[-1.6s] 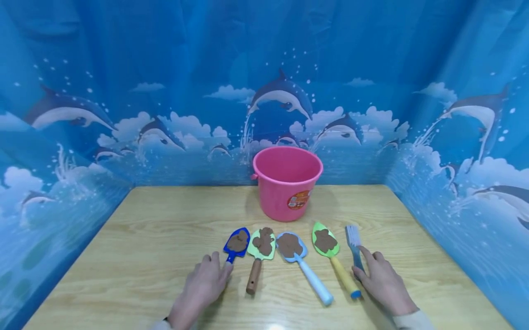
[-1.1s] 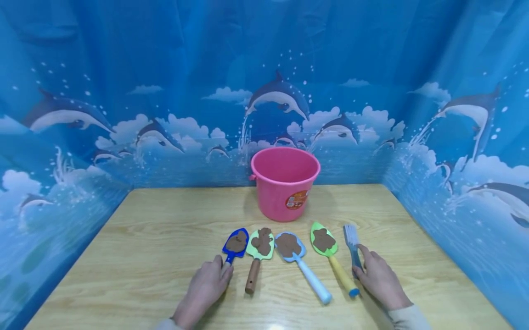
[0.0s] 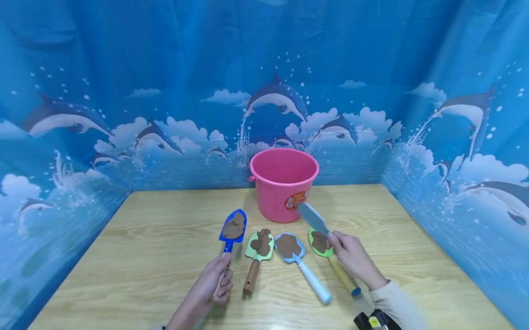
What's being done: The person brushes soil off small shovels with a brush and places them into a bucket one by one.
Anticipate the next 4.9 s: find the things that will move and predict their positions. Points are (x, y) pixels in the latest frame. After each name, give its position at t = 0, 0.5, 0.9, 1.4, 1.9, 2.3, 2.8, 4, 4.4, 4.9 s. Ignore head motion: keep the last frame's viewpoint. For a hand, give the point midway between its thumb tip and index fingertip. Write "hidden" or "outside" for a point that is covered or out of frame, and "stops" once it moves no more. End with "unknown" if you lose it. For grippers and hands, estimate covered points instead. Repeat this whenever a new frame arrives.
dark blue shovel with pale handle: (231, 237) (232, 233) (229, 232) (229, 243) (229, 244) (229, 243) (225, 243) (225, 243) stops
light blue scrubbing brush: (319, 225) (243, 244) (237, 243) (244, 232) (242, 232) (243, 226) (246, 221) (252, 216) (237, 235) (236, 231)
brown clump of soil: (234, 226) (237, 222) (232, 224) (227, 236) (228, 237) (231, 233) (228, 232) (227, 229) (223, 237) (220, 237)
left hand: (230, 261) (231, 265) (228, 264) (230, 267) (230, 271) (230, 270) (228, 269) stops
right hand: (327, 243) (249, 248) (243, 250) (248, 240) (245, 239) (246, 234) (249, 231) (250, 227) (242, 243) (243, 241)

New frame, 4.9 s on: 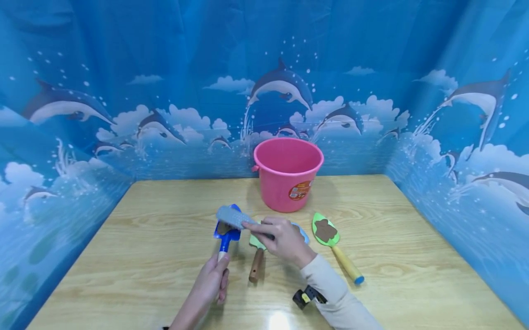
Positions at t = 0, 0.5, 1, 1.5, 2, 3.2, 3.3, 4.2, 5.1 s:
light blue scrubbing brush: (241, 222) (260, 211) (242, 227) (245, 218) (252, 212) (244, 216) (236, 231) (237, 220) (236, 221)
brown clump of soil: (224, 227) (232, 221) (228, 225) (227, 225) (234, 221) (222, 225) (228, 212) (229, 214) (235, 211)
right hand: (247, 232) (258, 223) (246, 236) (247, 227) (255, 218) (247, 228) (242, 236) (240, 227) (239, 228)

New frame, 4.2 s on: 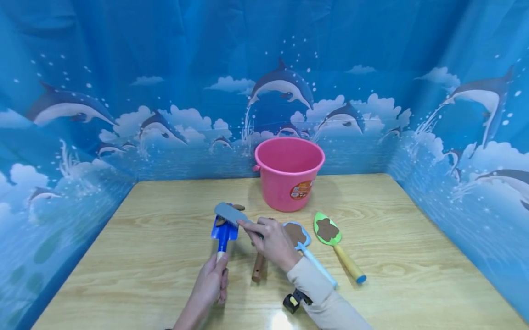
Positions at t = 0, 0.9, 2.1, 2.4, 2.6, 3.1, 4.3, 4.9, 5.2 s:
light blue scrubbing brush: (238, 219) (237, 220) (249, 211) (233, 225) (248, 211) (240, 217) (244, 216) (246, 212) (238, 216)

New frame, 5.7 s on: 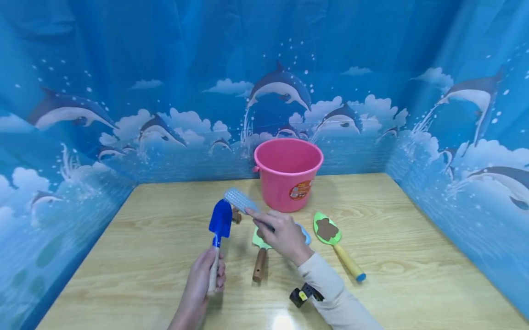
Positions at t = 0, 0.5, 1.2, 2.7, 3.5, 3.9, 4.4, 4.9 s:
dark blue shovel with pale handle: (219, 233) (225, 235) (227, 235) (226, 237) (225, 237) (225, 237) (225, 237) (236, 225)
light blue scrubbing brush: (248, 207) (247, 213) (256, 203) (239, 220) (238, 221) (248, 211) (243, 216) (270, 216)
left hand: (218, 252) (227, 258) (229, 259) (229, 259) (229, 257) (228, 258) (228, 258) (237, 246)
right hand: (249, 219) (248, 223) (253, 216) (241, 230) (244, 228) (250, 222) (248, 225) (271, 222)

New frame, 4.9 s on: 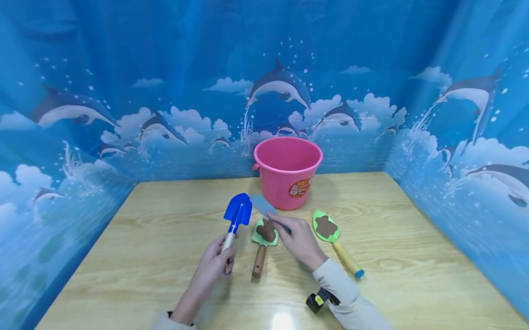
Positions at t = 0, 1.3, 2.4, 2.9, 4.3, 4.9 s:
dark blue shovel with pale handle: (236, 222) hidden (279, 165) stops
mint green shovel with brown wooden handle: (263, 243) (263, 243) (263, 243) (264, 238) (261, 254) (261, 254)
light blue scrubbing brush: (269, 214) (289, 234) (291, 235) (293, 236) (278, 239) (276, 241)
brown lumpy patch of soil: (266, 231) (266, 231) (266, 231) (266, 231) (266, 246) (265, 247)
left hand: (236, 243) (277, 163) (279, 165) (266, 244) (267, 275) (266, 275)
right hand: (270, 219) (292, 242) (295, 243) (296, 242) (282, 251) (283, 250)

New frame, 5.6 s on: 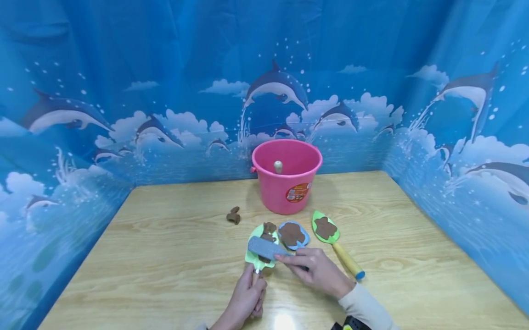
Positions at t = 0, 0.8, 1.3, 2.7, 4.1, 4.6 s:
light blue scrubbing brush: (274, 251) (276, 244) (272, 252) (274, 244) (272, 242) (273, 234)
brown lumpy patch of soil: (268, 236) (265, 250) (268, 235) (269, 248) (267, 226) hidden
right hand: (282, 258) (282, 255) (280, 263) (278, 255) (277, 253) (278, 243)

